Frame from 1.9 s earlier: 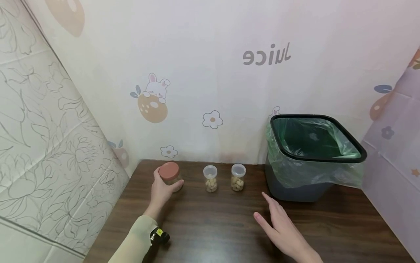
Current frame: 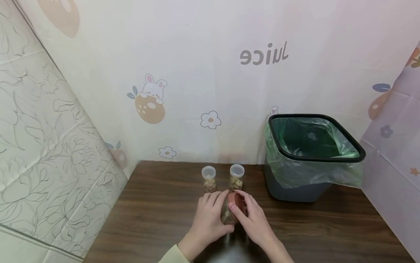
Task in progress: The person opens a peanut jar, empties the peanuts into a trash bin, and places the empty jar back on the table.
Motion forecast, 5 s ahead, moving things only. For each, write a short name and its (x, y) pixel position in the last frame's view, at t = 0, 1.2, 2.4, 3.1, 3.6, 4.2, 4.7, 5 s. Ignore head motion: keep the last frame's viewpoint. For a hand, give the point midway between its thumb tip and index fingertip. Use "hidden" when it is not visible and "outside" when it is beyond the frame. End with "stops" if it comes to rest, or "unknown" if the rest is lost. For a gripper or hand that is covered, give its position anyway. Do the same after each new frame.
right hand: (239, 197) (239, 201) (238, 210) (240, 207) (246, 196) (244, 199) (242, 201) (241, 202)

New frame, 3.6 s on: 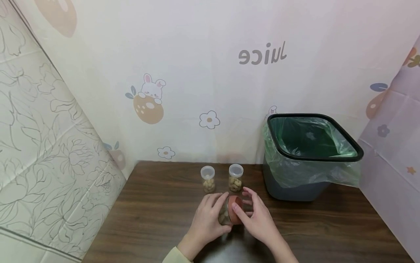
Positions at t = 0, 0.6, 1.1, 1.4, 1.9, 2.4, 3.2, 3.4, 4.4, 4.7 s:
right hand: (245, 196) (243, 199) (241, 201) (240, 202) (238, 204) (239, 209) (238, 211) (238, 210) (240, 202) (240, 202)

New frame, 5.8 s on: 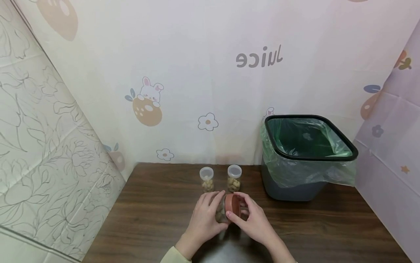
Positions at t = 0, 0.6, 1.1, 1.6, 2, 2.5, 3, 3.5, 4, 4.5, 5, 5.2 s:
right hand: (237, 204) (237, 209) (237, 210) (237, 209) (239, 205) (242, 198) (242, 199) (241, 201) (238, 203) (238, 205) (237, 208) (237, 210)

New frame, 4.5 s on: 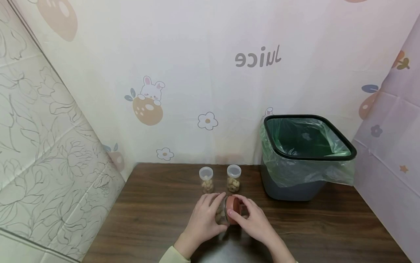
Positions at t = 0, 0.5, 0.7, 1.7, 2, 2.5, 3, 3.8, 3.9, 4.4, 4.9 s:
reddish-brown jar lid: (233, 210) (234, 209) (234, 210) (235, 210) (236, 209) (245, 203) (259, 204) (264, 210) (264, 210) stops
right hand: (237, 205) (236, 208) (236, 210) (237, 210) (239, 210) (249, 204) (263, 203) (268, 211) (268, 211) (268, 210) (275, 208)

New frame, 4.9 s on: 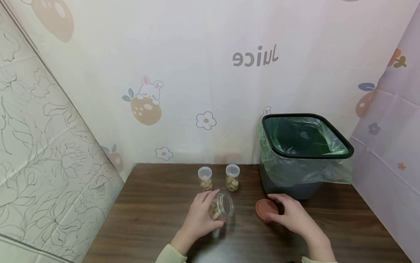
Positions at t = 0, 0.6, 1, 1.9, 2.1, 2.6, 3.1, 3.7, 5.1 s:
clear plastic peanut jar: (219, 207) (212, 202) (205, 197) (203, 187) (208, 180) (233, 140) (260, 119) (278, 119) (286, 122)
left hand: (228, 207) (222, 203) (215, 197) (214, 186) (218, 179) (245, 140) (271, 117) (288, 115) (295, 115)
right hand: (274, 207) (343, 196) (369, 145) (344, 139) stops

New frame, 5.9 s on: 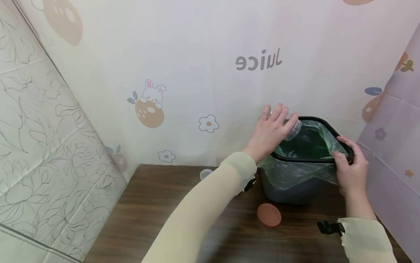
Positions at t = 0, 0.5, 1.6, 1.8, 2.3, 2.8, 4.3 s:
left hand: (297, 118) (297, 119) (297, 124) (297, 125) (301, 126) (303, 131) (305, 135)

